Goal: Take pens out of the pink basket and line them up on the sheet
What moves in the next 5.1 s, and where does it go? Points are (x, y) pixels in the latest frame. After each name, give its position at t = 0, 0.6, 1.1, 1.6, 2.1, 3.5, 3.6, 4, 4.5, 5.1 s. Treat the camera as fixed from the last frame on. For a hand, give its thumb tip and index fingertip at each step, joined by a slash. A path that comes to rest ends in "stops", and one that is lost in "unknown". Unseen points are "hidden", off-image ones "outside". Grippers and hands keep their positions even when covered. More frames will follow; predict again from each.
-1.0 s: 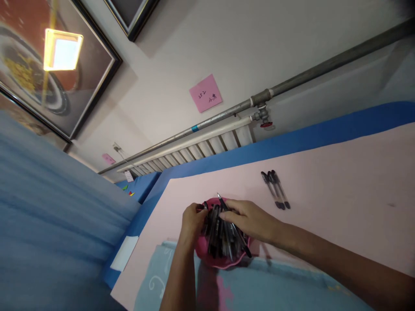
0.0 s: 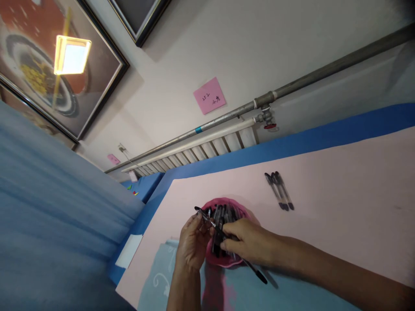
black gel pen: (237, 249) (238, 243) (289, 187) stops
clear pen barrel: hidden hidden hidden hidden hidden (235, 197) (233, 203) (224, 233) (224, 235) (228, 222)
thin black ink refill: hidden hidden hidden hidden hidden hidden (212, 211) (194, 212) (195, 212) (215, 205)
black pen cap: (202, 213) (215, 219) hidden hidden hidden hidden hidden hidden hidden hidden
left hand: (204, 213)/(204, 214) (221, 219)/(220, 220) (219, 233)/(218, 231) (222, 236)/(222, 235) (219, 236)/(221, 237) (219, 220)/(221, 221) (215, 216)/(216, 220) (194, 212)/(194, 210) (196, 211)/(196, 210) (200, 217)/(203, 216)
right hand: (224, 244)/(234, 246) (223, 233)/(226, 226) (283, 180)/(282, 180) (275, 182)/(274, 186) (255, 190)/(255, 193) (233, 202)/(239, 208) (233, 208)/(238, 214) (230, 240)/(236, 247) (230, 243)/(234, 250) (227, 225)/(232, 230)

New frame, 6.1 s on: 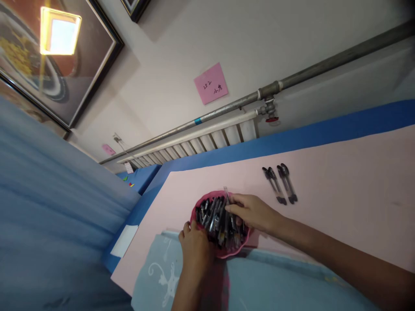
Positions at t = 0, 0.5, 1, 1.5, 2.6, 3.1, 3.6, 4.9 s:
clear pen barrel: (230, 207) (232, 208) (232, 207) (232, 204) (231, 199) (230, 202) (231, 201) (226, 256)
small black pen end plug: hidden hidden (216, 234) (228, 235) (227, 251) (223, 251) (202, 231) (201, 209)
left hand: (208, 243)/(206, 233) (202, 239)/(204, 232) (225, 237)/(222, 236) (239, 242)/(235, 243) (229, 258)/(229, 250) (221, 256)/(223, 251) (202, 231)/(203, 229) (200, 203)/(199, 207)
right hand: (227, 206)/(231, 212) (229, 204)/(229, 209) (229, 203)/(230, 209) (229, 199)/(229, 203) (228, 193)/(231, 197) (227, 196)/(228, 197) (229, 194)/(232, 196) (220, 251)/(223, 251)

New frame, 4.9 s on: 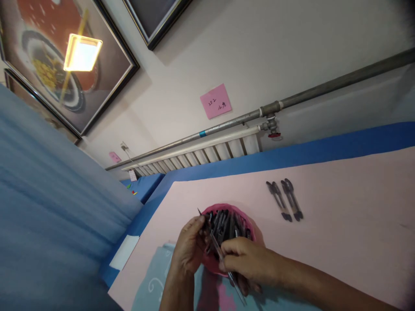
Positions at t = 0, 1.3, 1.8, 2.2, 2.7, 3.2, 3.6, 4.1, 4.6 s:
clear pen barrel: (230, 273) (204, 203) (216, 200) (215, 199) (214, 199) (206, 206) (206, 208) (214, 206) (209, 206)
thin black ink refill: (209, 229) hidden (200, 200) (200, 200) (201, 206) (189, 202) (188, 201) (203, 200) (202, 205)
small black pen end plug: (205, 221) hidden (195, 195) (197, 194) (199, 194) (186, 198) (183, 198) (199, 196) (194, 206)
right hand: (224, 267)/(227, 268) (202, 215)/(193, 196) (210, 207)/(213, 214) unknown

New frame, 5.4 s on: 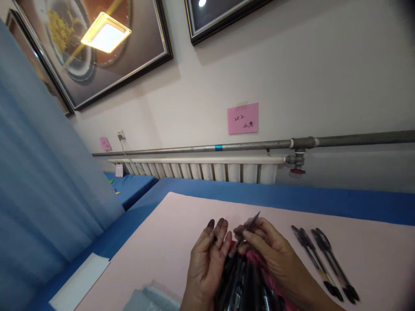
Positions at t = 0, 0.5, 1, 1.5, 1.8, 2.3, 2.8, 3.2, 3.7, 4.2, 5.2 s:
clear pen barrel: (246, 227) (248, 230) (247, 229) (249, 230) (250, 228) (250, 229) (250, 229) (250, 229) (251, 230) (252, 229) outside
small black pen end plug: (214, 239) (226, 244) (228, 242) (229, 242) (230, 240) (231, 242) (231, 242) (231, 242) (234, 246) hidden hidden
left hand: (214, 230)/(212, 223) (226, 232)/(228, 229) (229, 236)/(228, 230) (223, 229)/(225, 227) (226, 230)/(233, 247) (227, 233)/(234, 246) (230, 233)/(237, 251) (231, 235)/(235, 251) (233, 236)/(240, 255) (236, 239)/(241, 257) (209, 228)/(209, 231)
right hand: (244, 227)/(243, 227) (247, 225)/(246, 224) (249, 227)/(247, 225) (250, 222)/(254, 226) (253, 220)/(257, 224) (252, 220)/(256, 224) (253, 220)/(255, 224) (252, 220)/(257, 225) (252, 221)/(256, 225) (251, 221)/(254, 226) (266, 294)/(265, 300)

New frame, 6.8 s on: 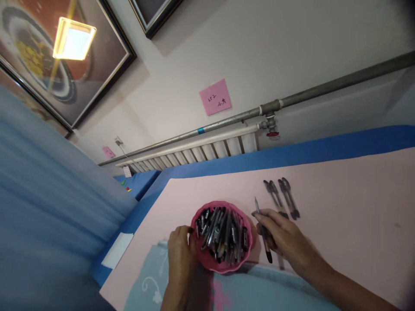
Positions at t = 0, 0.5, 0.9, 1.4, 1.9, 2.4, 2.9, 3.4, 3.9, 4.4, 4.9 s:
clear pen barrel: (263, 231) (262, 230) (260, 229) (248, 255) (250, 248) (254, 252) (246, 246) (239, 243) (246, 251) (255, 228) (257, 227)
black pen grip tip: hidden hidden (209, 215) (214, 211) (222, 219) (224, 221) (223, 223) (216, 222) (228, 234) (241, 210) (243, 207)
left hand: (192, 234)/(197, 233) (201, 211)/(202, 210) (202, 211)/(204, 211) (214, 210)/(211, 210) (225, 220)/(221, 219) (226, 222)/(221, 217) (226, 222)/(222, 220) (216, 219)/(217, 220) (224, 228)/(225, 232) (194, 232)/(196, 229) (195, 232)/(197, 231)
right hand: (255, 213)/(256, 223) (253, 212)/(256, 223) (253, 212)/(253, 222) (234, 244)/(230, 249) (237, 239)/(236, 238) (238, 237)/(243, 238) (237, 236)/(241, 239) (238, 237)/(242, 249) (235, 241)/(240, 252) (251, 220)/(248, 225) (251, 216)/(253, 227)

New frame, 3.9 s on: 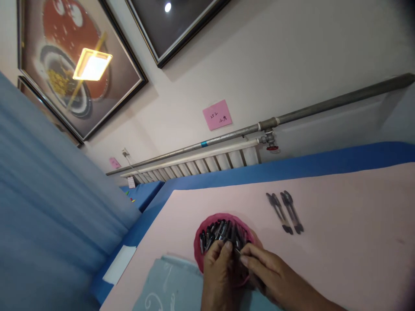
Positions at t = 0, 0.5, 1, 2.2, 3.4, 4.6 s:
clear pen barrel: (250, 263) (257, 240) (259, 240) (261, 240) (256, 238) (246, 267)
black pen grip tip: (231, 246) (243, 222) (245, 219) (245, 221) (242, 220) (231, 259)
clear and black pen cap: hidden hidden hidden hidden (220, 247) (205, 244)
left hand: (227, 239)/(228, 244) (198, 245)/(199, 242) (199, 246)/(201, 244) (203, 259)/(203, 249) (224, 247)/(226, 243) (202, 244)/(200, 243)
right hand: (238, 253)/(244, 265) (253, 233)/(251, 237) (254, 229)/(256, 239) (252, 228)/(257, 241) (251, 230)/(253, 239) (238, 261)/(241, 273)

